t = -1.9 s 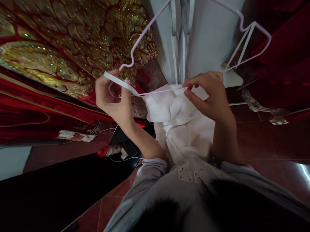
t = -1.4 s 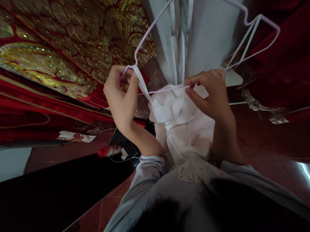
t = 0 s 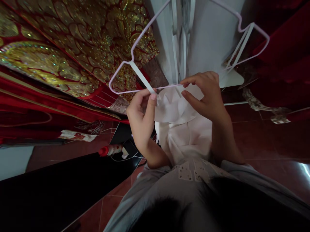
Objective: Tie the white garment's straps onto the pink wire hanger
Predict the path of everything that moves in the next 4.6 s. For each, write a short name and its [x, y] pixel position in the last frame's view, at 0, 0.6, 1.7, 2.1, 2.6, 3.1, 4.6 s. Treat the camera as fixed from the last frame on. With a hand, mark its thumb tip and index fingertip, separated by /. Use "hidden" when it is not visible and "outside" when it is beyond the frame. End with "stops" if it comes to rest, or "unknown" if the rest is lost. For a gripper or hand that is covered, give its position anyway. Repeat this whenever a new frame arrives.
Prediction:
pink wire hanger: [188, 55] [188, 55] [187, 54] [189, 55] [189, 54] [189, 53] [196, 50]
left hand: [158, 94]/[158, 91] [146, 87]/[144, 84] [150, 90]/[148, 86] [143, 86]/[146, 88] [134, 88]/[137, 89] [120, 92]/[121, 90] [148, 84]/[148, 94]
right hand: [182, 93]/[180, 87] [181, 94]/[179, 87] [181, 92]/[180, 87] [182, 92]/[181, 88] [184, 94]/[181, 88] [184, 94]/[180, 88] [290, 44]/outside

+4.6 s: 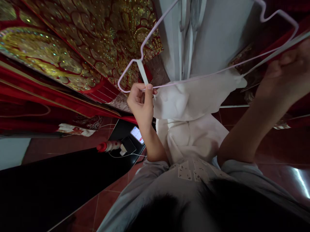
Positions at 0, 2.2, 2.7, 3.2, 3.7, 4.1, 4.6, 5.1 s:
pink wire hanger: [203, 48] [196, 54] [192, 53] [183, 51] [191, 53] [185, 52] [194, 53] [194, 55]
white strappy garment: [189, 119] [185, 122] [185, 123] [190, 120] [189, 121] [184, 122] [186, 124] [183, 122]
left hand: [152, 81]/[151, 92] [125, 71]/[123, 70] [120, 75]/[122, 73] [120, 77]/[128, 84] [127, 77]/[132, 85] [132, 81]/[143, 86] [113, 82]/[132, 74] [133, 87]/[138, 85]
right hand: [298, 48]/outside [212, 77]/[204, 61] [201, 82]/[196, 70] [280, 52]/[296, 36] [232, 56]/[263, 17] [178, 96]/[174, 86] [190, 87]/[184, 86] [188, 89]/[181, 86]

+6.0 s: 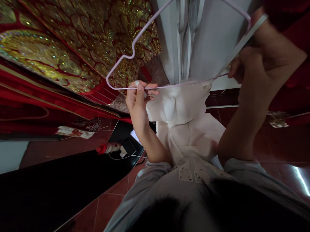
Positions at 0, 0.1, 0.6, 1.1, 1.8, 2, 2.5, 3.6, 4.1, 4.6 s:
pink wire hanger: [189, 52] [192, 51] [193, 52] [197, 53] [197, 53] [201, 51] [208, 50] [195, 52] [193, 51] [190, 54]
left hand: [141, 81]/[145, 87] [142, 81]/[146, 87] [141, 81]/[146, 87] [144, 82]/[148, 88] [112, 96]/[106, 86] [122, 83]/[112, 73] [141, 79]/[135, 73] [130, 74]/[140, 81] [130, 77]/[137, 83] [126, 78]/[133, 81]
right hand: [245, 46]/[256, 17] [258, 40]/[276, 4] [250, 63]/[285, 35] [233, 73]/[231, 64] [211, 75]/[211, 65] [209, 76]/[209, 67] [213, 73]/[216, 60] [226, 74]/[244, 55] [257, 45]/[267, 32] [216, 71]/[231, 43]

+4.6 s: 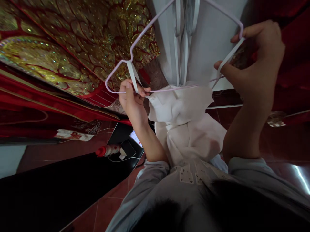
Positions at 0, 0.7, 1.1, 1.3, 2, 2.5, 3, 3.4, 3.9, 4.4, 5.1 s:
left hand: [125, 81]/[131, 83] [139, 84]/[142, 88] [116, 85]/[133, 79] [95, 73]/[107, 62] [128, 73]/[129, 65] [161, 71]/[164, 65] [111, 76]/[116, 65] [87, 89]/[94, 66] [108, 96]/[103, 82] [129, 82]/[128, 74] [129, 78]/[133, 79]
right hand: [213, 72]/[226, 45] [188, 91]/[183, 85] [188, 88]/[182, 86] [187, 90]/[181, 86] [186, 91]/[179, 85] [186, 90]/[179, 85] [186, 92]/[178, 86] [186, 92]/[178, 85] [186, 92]/[178, 85] [184, 94]/[177, 85] [239, 71]/[249, 56]

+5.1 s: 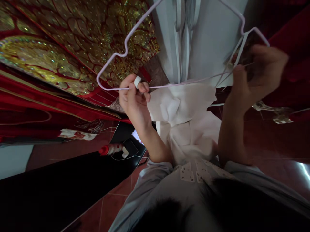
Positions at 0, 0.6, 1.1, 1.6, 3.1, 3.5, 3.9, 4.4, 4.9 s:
pink wire hanger: [184, 52] [180, 51] [183, 51] [185, 51] [185, 46] [186, 51] [192, 50] [189, 52] [185, 52]
left hand: [128, 77]/[132, 77] [128, 76]/[131, 80] [130, 76]/[133, 80] [131, 76]/[134, 80] [125, 85]/[94, 78] unknown
right hand: [243, 66]/[254, 50] [227, 61]/[249, 39] [251, 37]/outside [266, 43]/[271, 29] [192, 87]/[209, 60] [194, 84]/[210, 60] [197, 84]/[215, 59] [243, 66]/[274, 44] [216, 61]/[226, 36]

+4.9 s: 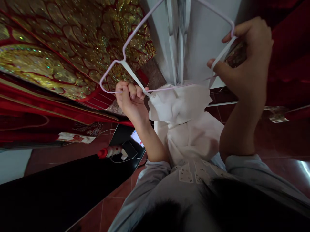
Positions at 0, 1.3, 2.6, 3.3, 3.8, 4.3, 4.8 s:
pink wire hanger: [179, 55] [182, 54] [179, 54] [172, 55] [185, 54] [179, 55] [181, 55]
left hand: [123, 78]/[128, 86] [125, 89]/[128, 91] [139, 84]/[132, 74] [90, 69]/[104, 60] [81, 96]/[102, 102] [134, 81]/[139, 87] [133, 81]/[140, 87]
right hand: [210, 63]/[218, 39] [181, 97]/[176, 85] [179, 97]/[175, 86] [178, 98]/[173, 87] [183, 94]/[179, 85] [195, 84]/[194, 75] [219, 64]/[230, 52]

